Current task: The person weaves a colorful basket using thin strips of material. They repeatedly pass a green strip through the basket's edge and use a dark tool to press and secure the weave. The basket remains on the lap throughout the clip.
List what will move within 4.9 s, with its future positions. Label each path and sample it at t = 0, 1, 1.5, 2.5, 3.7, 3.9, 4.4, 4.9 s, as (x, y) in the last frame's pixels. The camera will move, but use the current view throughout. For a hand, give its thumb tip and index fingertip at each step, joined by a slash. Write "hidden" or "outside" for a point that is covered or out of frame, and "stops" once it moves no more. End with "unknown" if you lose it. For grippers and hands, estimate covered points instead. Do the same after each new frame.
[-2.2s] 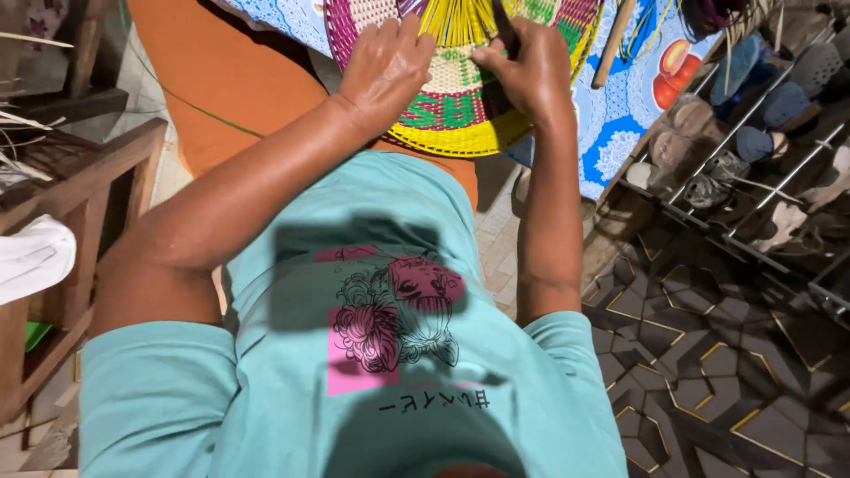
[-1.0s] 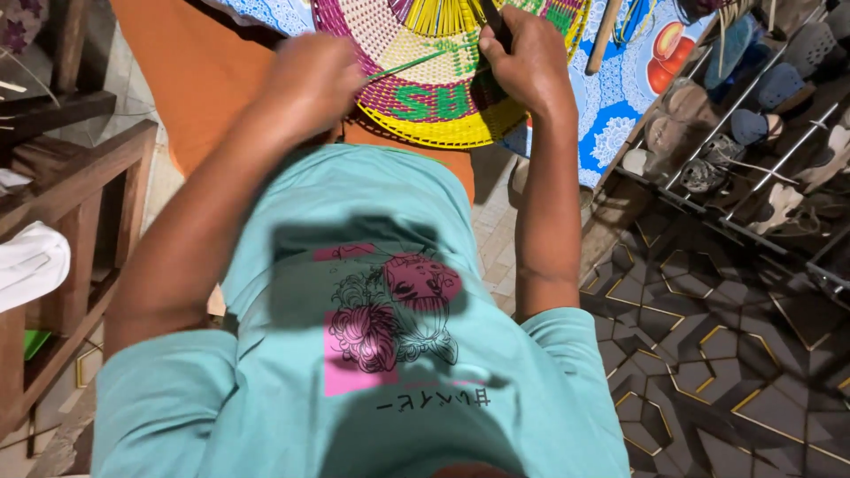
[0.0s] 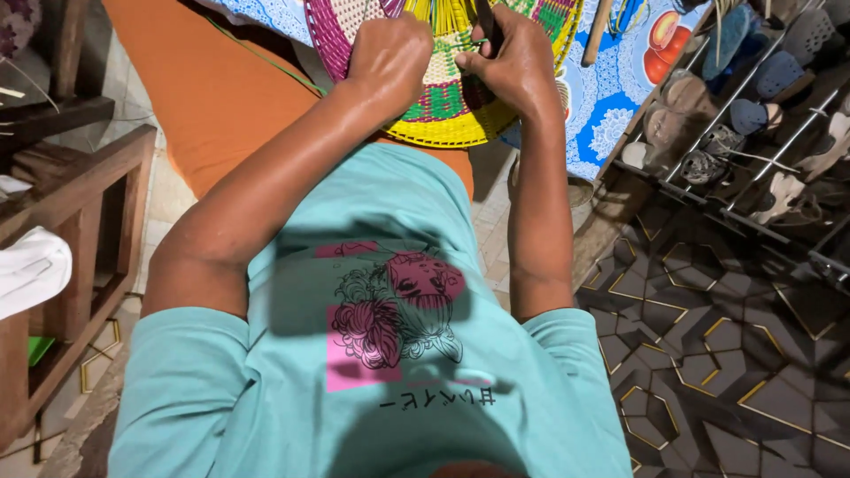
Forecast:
thin green strip: (286, 72) (442, 50) (416, 59) (403, 66) (229, 122) (206, 131) (191, 114) (193, 111)
dark knife: (486, 23) (483, 20) (482, 22) (487, 21) (487, 21) (486, 21) (502, 14) (507, 42)
left hand: (400, 66)/(408, 57) (381, 59)/(393, 65) (254, 82)/(242, 88) (388, 90)/(341, 82) (386, 51)/(383, 51) (353, 53)/(344, 56) (323, 48)/(319, 33) (320, 52)/(319, 39)
right hand: (460, 59)/(479, 44) (468, 51)/(474, 47) (455, 59)/(477, 49) (473, 38)/(480, 49) (468, 35)/(480, 46) (470, 35)/(480, 46) (495, 28)/(492, 44) (514, 67)/(505, 51)

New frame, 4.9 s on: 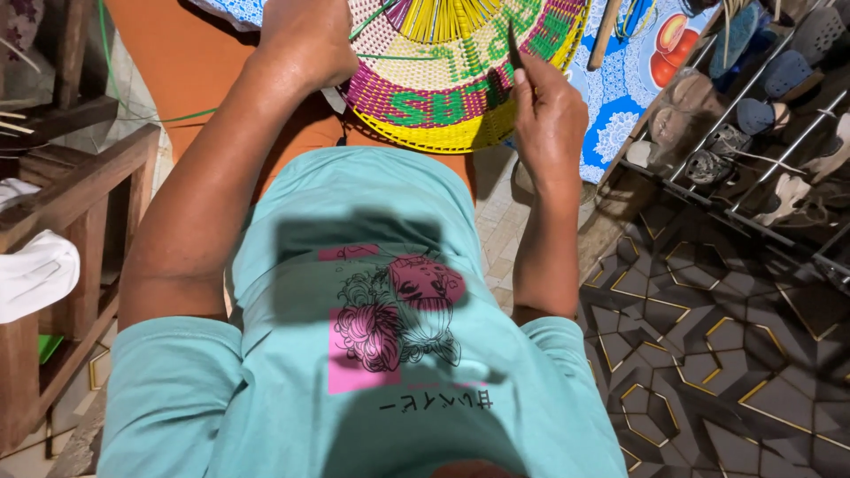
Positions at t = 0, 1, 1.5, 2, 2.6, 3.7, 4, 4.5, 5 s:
thin green strip: (197, 114) (232, 97) (242, 89) (246, 84) (265, 90) stops
dark knife: (514, 48) (452, 75) (449, 74) (448, 76) (479, 65) (496, 20) (499, 20) (532, 11) (531, 15)
left hand: (324, 54)/(323, 42) (382, 69)/(374, 58) (401, 58)/(396, 55) (443, 7)/(434, 17) (447, 105)/(425, 125) (410, 70)/(423, 66) (410, 71)/(421, 66) (411, 70)/(425, 63) (409, 66)/(414, 69)
right hand: (520, 73)/(512, 57) (481, 93)/(458, 74) (477, 92)/(456, 82) (476, 110)/(461, 89) (455, 87)/(486, 103) (494, 56)/(506, 73) (502, 56)/(508, 68) (501, 41)/(528, 55) (498, 47)/(534, 58)

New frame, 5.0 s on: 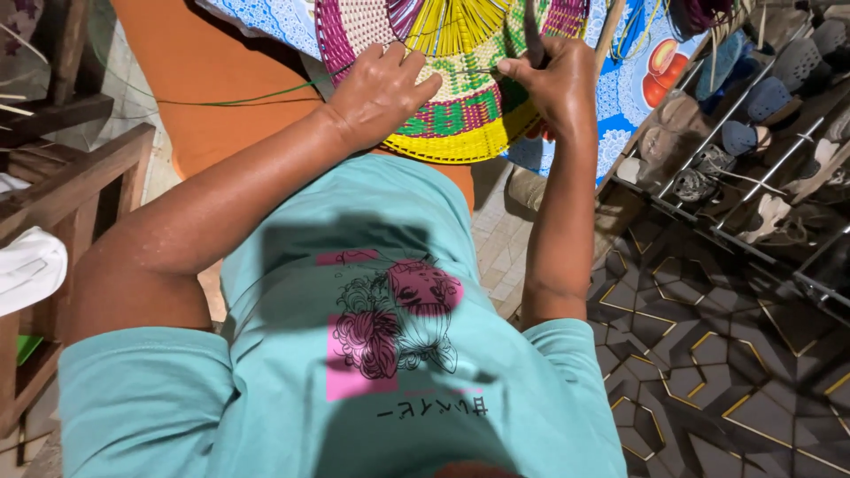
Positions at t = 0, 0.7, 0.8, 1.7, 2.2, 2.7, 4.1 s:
thin green strip: (272, 94) (261, 89) (263, 89) (391, 86) (437, 64) (399, 78) (250, 77)
dark knife: (533, 36) (497, 37) (495, 38) (488, 43) (483, 40) (485, 42) (477, 35)
left hand: (414, 79)/(420, 82) (402, 62)/(409, 70) (402, 63)/(413, 71) (331, 92)/(317, 101) (369, 47)/(366, 49) (332, 84)/(343, 86) (408, 70)/(401, 81)
right hand: (500, 64)/(535, 76) (480, 60)/(488, 64) (478, 62)/(488, 67) (482, 61)/(500, 73) (464, 65)/(490, 70) (480, 63)/(506, 74) (473, 63)/(495, 72)

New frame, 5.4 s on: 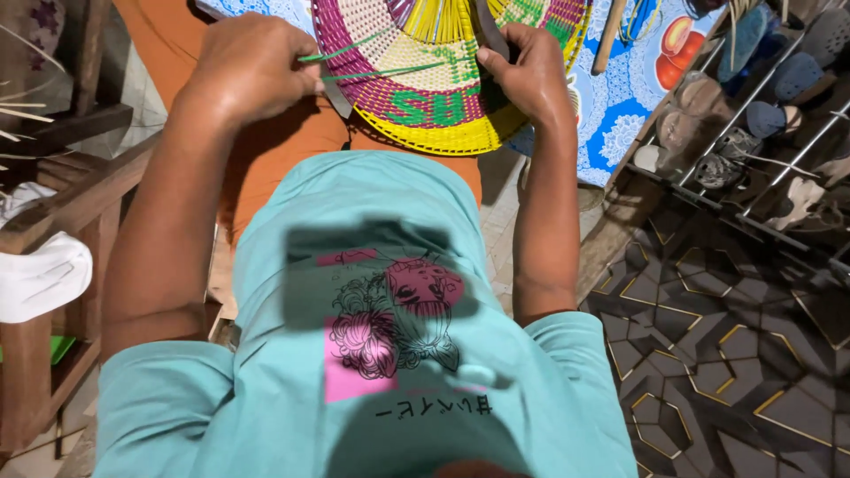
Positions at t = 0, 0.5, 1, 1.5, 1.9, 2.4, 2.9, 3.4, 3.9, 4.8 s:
thin green strip: (372, 73) (413, 65) (264, 84) (216, 111) (220, 100) (221, 98) (222, 97) (240, 100) (257, 94) (269, 82)
dark knife: (490, 31) (490, 27) (487, 30) (486, 30) (532, 25) (509, 66) (460, 82) (451, 78) (451, 81) (466, 74)
left hand: (318, 72)/(307, 80) (385, 62)/(373, 61) (431, 62)/(410, 57) (363, 56)/(351, 60) (357, 60)/(351, 58) (358, 60)/(350, 57) (355, 61)/(347, 52) (386, 68)/(386, 56) (434, 57)/(423, 63) (463, 111)/(448, 142)
right hand: (482, 50)/(503, 63) (482, 49)/(503, 60) (478, 54)/(498, 62) (480, 52)/(499, 61) (524, 45)/(516, 58) (524, 97)/(513, 51) (488, 102)/(469, 76) (476, 93)/(456, 75) (480, 106)/(462, 105) (453, 96)/(484, 119)

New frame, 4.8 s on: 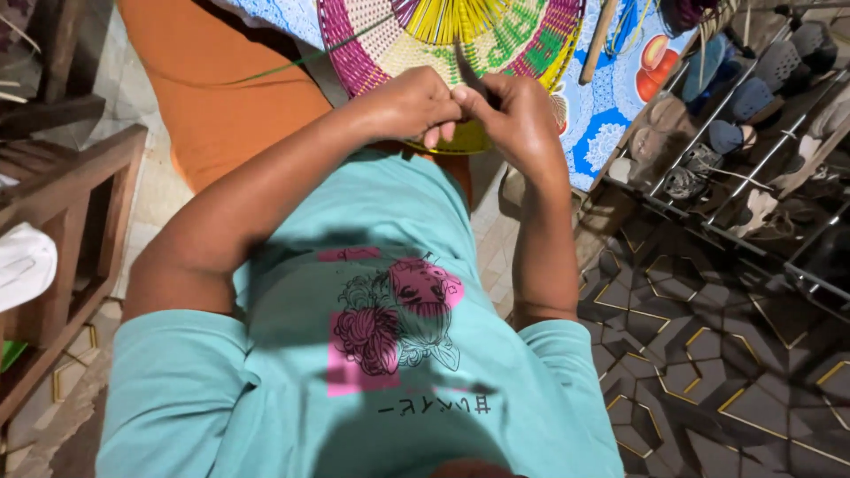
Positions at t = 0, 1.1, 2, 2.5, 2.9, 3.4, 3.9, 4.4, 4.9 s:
thin green strip: (272, 70) (267, 71) (272, 73) (273, 77) (264, 63) (393, 72) (438, 67) (432, 57) (424, 68)
dark knife: (469, 72) (493, 43) (525, 40) (528, 37) (498, 34) (497, 37) (491, 37) (481, 35) (491, 35)
left hand: (462, 109)/(447, 139) (416, 78)/(425, 76) (421, 73)/(423, 77) (414, 68)/(419, 70) (407, 68)/(400, 56) (357, 69)/(355, 68) (396, 60)/(385, 74) (251, 31)/(245, 35) (382, 77)/(382, 78)
right hand: (456, 92)/(485, 116) (496, 70)/(508, 80) (501, 56)/(523, 71) (491, 62)/(516, 69) (481, 57)/(488, 59) (486, 53)/(497, 64) (476, 61)/(488, 62) (453, 62)/(489, 65) (481, 61)/(494, 67)

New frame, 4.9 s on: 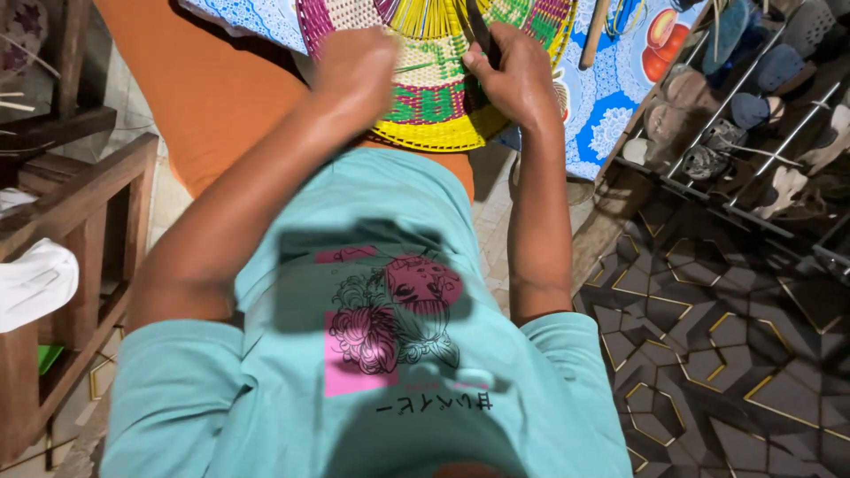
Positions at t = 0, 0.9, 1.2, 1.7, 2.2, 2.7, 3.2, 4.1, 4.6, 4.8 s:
thin green strip: (414, 65) (395, 70) (368, 76) (402, 67) (412, 67) (350, 73) (246, 103) (221, 112) (213, 116) (213, 117)
dark knife: (479, 28) (477, 29) (469, 29) (476, 29) (467, 30) (472, 32) (474, 31) (478, 31) (509, 31) (507, 49)
left hand: (372, 77)/(372, 78) (341, 74)/(335, 74) (301, 73)/(273, 64) (355, 69)/(357, 68) (406, 81)/(369, 66) (289, 76)/(269, 77) (410, 56)/(404, 54) (385, 61)/(372, 63) (362, 62)/(360, 67) (365, 62)/(362, 65)
right hand: (471, 55)/(485, 60) (467, 51)/(495, 63) (448, 57)/(482, 64) (468, 53)/(487, 58) (451, 57)/(486, 60) (467, 55)/(491, 64) (466, 51)/(487, 61) (470, 51)/(491, 61) (501, 57)/(496, 78) (510, 76)/(502, 60)

